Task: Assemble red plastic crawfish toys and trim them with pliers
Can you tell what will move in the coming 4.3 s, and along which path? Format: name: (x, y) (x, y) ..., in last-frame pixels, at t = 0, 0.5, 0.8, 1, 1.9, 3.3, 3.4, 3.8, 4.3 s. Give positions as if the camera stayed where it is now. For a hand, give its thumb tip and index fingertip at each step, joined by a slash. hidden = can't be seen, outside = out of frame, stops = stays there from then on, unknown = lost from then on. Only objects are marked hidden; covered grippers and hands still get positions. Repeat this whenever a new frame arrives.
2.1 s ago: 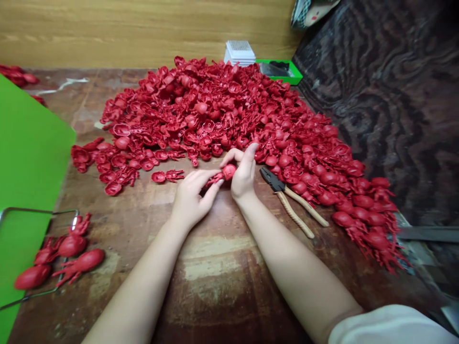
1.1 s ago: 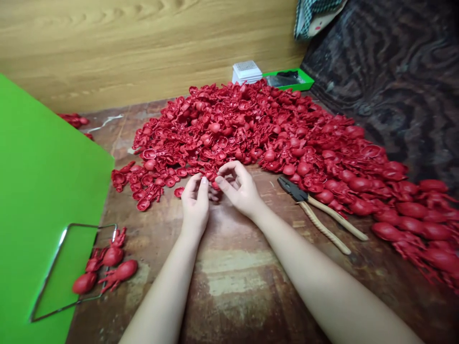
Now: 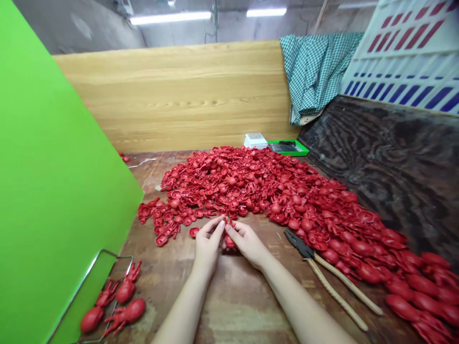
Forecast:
red plastic toy figure: (229, 236) (228, 241) (226, 240) (227, 240) (227, 220) outside outside hidden hidden
pliers with tan wrapped handles: (316, 260) (316, 260) (316, 260) (316, 260) (314, 262) outside hidden hidden hidden
left hand: (226, 222)/(226, 218) (233, 229)/(240, 228) (231, 227)/(237, 232) (231, 226)/(234, 235) (223, 220)/(228, 224) (241, 313)/(289, 295) outside unknown
right hand: (225, 224)/(224, 235) (225, 226)/(220, 247) (222, 226)/(220, 242) (223, 224)/(218, 239) (306, 231)/(309, 237) unknown

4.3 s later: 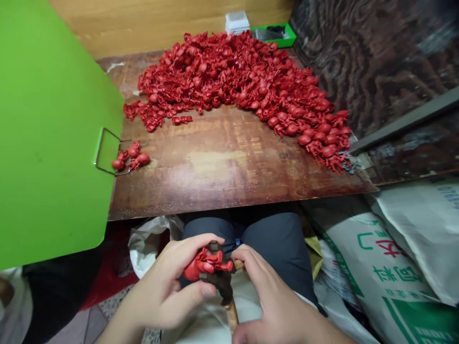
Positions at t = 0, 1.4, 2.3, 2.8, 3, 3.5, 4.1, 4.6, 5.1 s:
red plastic toy figure: (205, 264) (257, 290) (266, 323) (273, 333) (269, 331) (250, 305) (225, 257) (219, 257) (223, 274)
pliers with tan wrapped handles: (227, 289) (252, 314) (258, 298) (259, 308) (260, 312) (261, 323) (266, 294) (256, 295) (261, 309)
left hand: (214, 286)/(219, 239) (271, 319)/(250, 306) outside/(261, 326) outside outside (262, 330)/(259, 311) (219, 252)/(213, 284) (228, 259)/(232, 250) (223, 274)/(237, 264)
right hand: outside/(224, 261) (244, 335)/(237, 294) outside/(250, 293) unknown

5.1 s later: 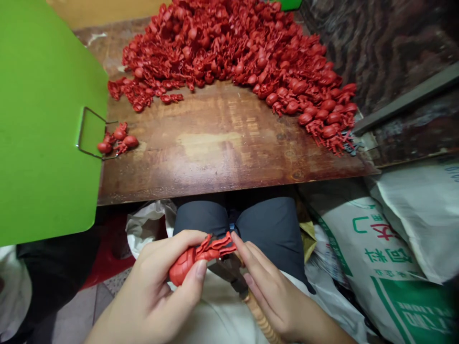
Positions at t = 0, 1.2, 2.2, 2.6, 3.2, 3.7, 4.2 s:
red plastic toy figure: (200, 256) (214, 284) (203, 235) (187, 230) (211, 229) (214, 234) (224, 241)
pliers with tan wrapped handles: (242, 289) (241, 307) (238, 279) (244, 278) (240, 285) (239, 283) (242, 286)
left hand: (201, 256)/(216, 246) (208, 279)/(211, 299) (196, 230)/(193, 260) (183, 217)/(183, 253) (198, 241)/(205, 198) (202, 248)/(216, 215) (217, 259)/(226, 220)
right hand: (243, 281)/(230, 236) (229, 314)/(225, 275) (238, 275)/(227, 261) (227, 295)/(234, 269) (231, 306)/(231, 265) (247, 314)/(219, 260) (240, 328)/(221, 264)

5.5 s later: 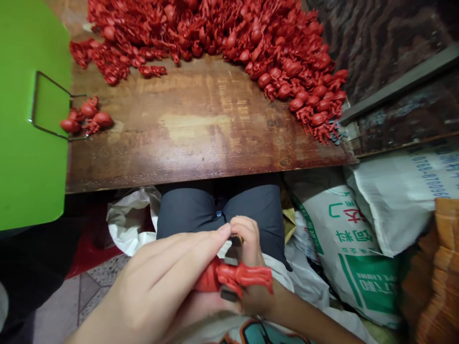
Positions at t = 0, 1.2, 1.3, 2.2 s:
red plastic toy figure: (228, 276) (179, 221) (176, 219) (177, 243)
pliers with tan wrapped handles: (234, 268) (214, 251) (212, 247) (207, 262)
left hand: (230, 303)/(233, 242) (181, 206)/(188, 222) (181, 205)/(189, 221) (139, 239)/(188, 230)
right hand: (218, 274)/(223, 235) (208, 259)/(226, 242) (209, 256)/(227, 241) (213, 286)/(215, 248)

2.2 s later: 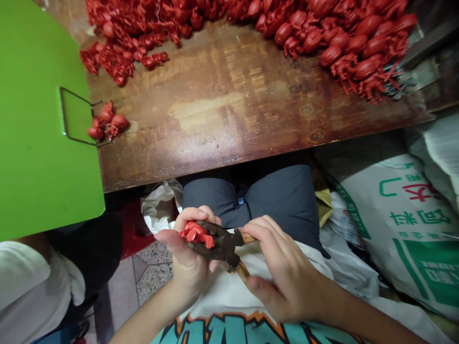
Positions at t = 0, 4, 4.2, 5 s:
red plastic toy figure: (196, 235) hidden hidden (140, 24)
pliers with tan wrapped handles: (231, 250) (241, 72) (251, 66) (251, 66)
right hand: (239, 274)/(237, 236) (237, 76)/(247, 76) (180, 37)/(187, 54) (150, 31)/(142, 12)

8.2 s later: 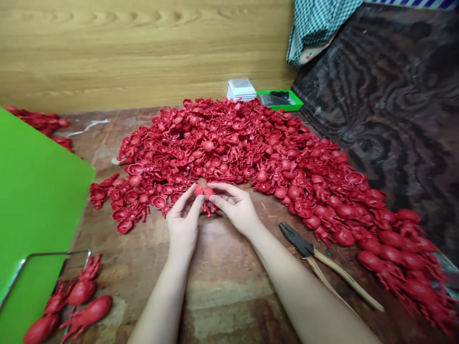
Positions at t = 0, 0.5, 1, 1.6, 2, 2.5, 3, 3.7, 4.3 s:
red plastic toy figure: (204, 199) (209, 199) (209, 199) (211, 197) (211, 198) (228, 213) (233, 213) (225, 203) (234, 212)
small red plastic half shell: (209, 192) (211, 189) (211, 190) (212, 189) (212, 190) (235, 207) (238, 207) (229, 196) (237, 206)
left hand: (203, 196)/(195, 186) (209, 197)/(202, 188) (209, 198)/(201, 190) (208, 196)/(201, 188) (211, 198)/(206, 189) (229, 221)/(232, 199) (237, 222)/(229, 209) (225, 209)/(230, 213) (235, 221)/(234, 225)
right hand: (209, 198)/(207, 187) (211, 194)/(211, 183) (212, 193)/(211, 183) (214, 189)/(211, 183) (214, 191)/(213, 185) (250, 178)/(230, 194) (249, 181)/(239, 207) (248, 178)/(224, 195) (244, 177)/(233, 206)

